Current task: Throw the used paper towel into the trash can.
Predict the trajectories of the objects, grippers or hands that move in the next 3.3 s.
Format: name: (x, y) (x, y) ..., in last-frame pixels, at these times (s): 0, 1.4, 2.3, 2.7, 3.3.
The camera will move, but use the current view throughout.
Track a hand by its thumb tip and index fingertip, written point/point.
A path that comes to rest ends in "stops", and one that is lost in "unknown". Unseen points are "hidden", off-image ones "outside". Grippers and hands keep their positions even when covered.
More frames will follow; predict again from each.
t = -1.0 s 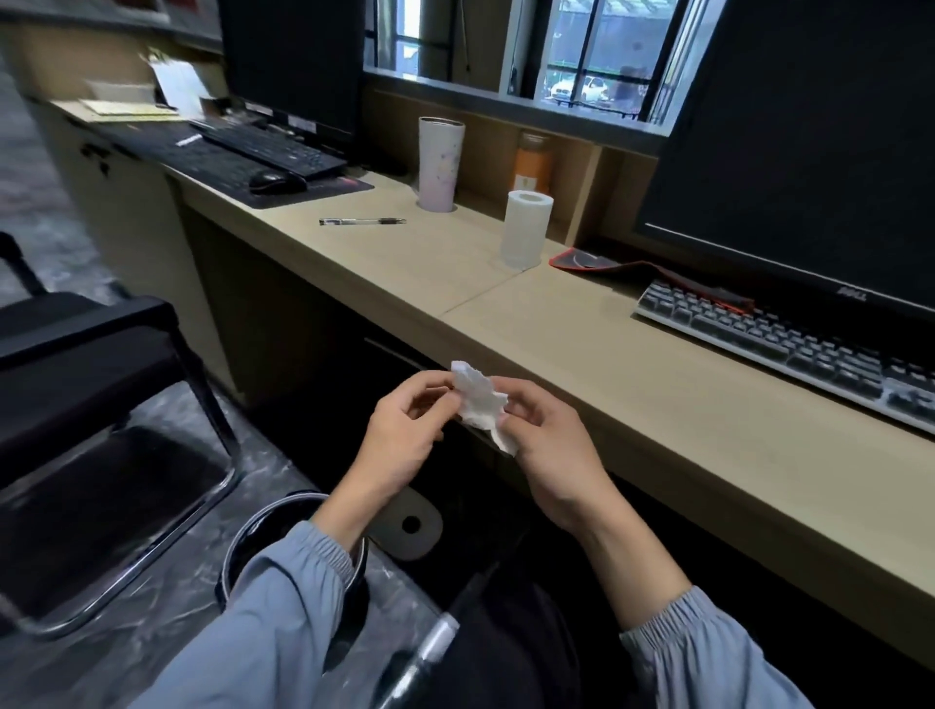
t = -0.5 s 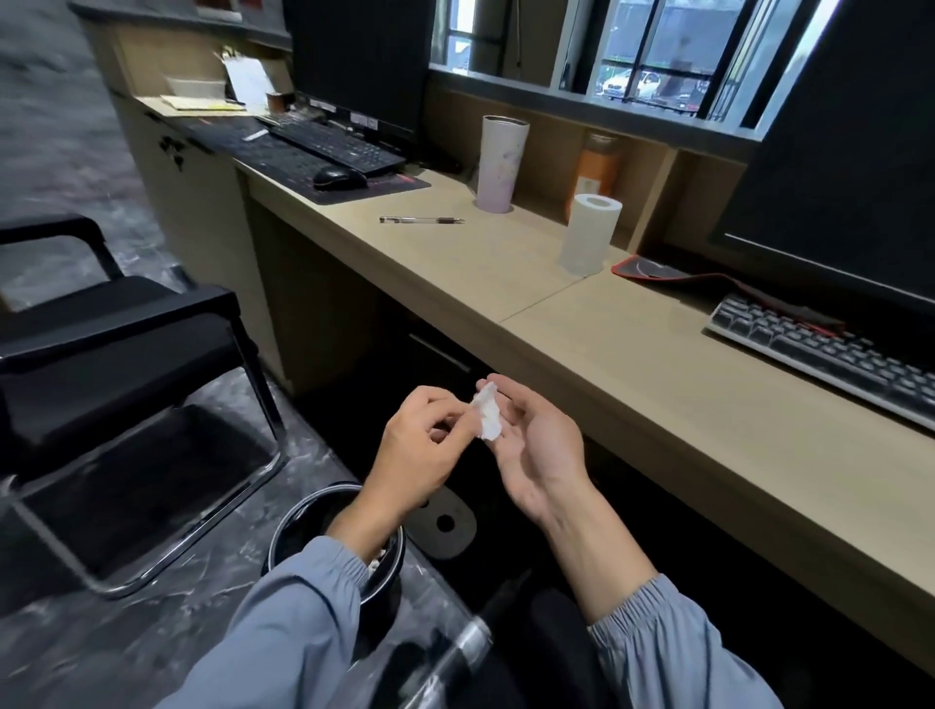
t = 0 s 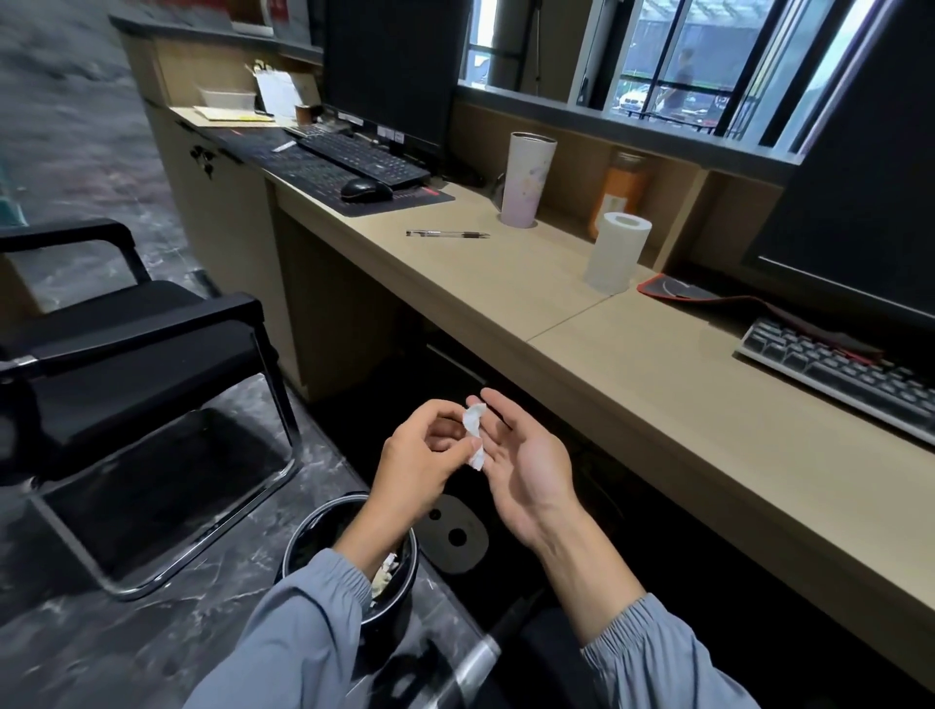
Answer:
crumpled white paper towel: (473, 433) (488, 409) (511, 402) (434, 434) hidden
left hand: (478, 442)/(473, 417) (485, 408)/(483, 401) (502, 404)/(503, 389) (425, 436)/(430, 429) (332, 534)/(336, 527)
right hand: (499, 411)/(481, 398) (489, 428)/(493, 407) (519, 404)/(519, 403) (439, 440)/(435, 432) (391, 545)/(377, 546)

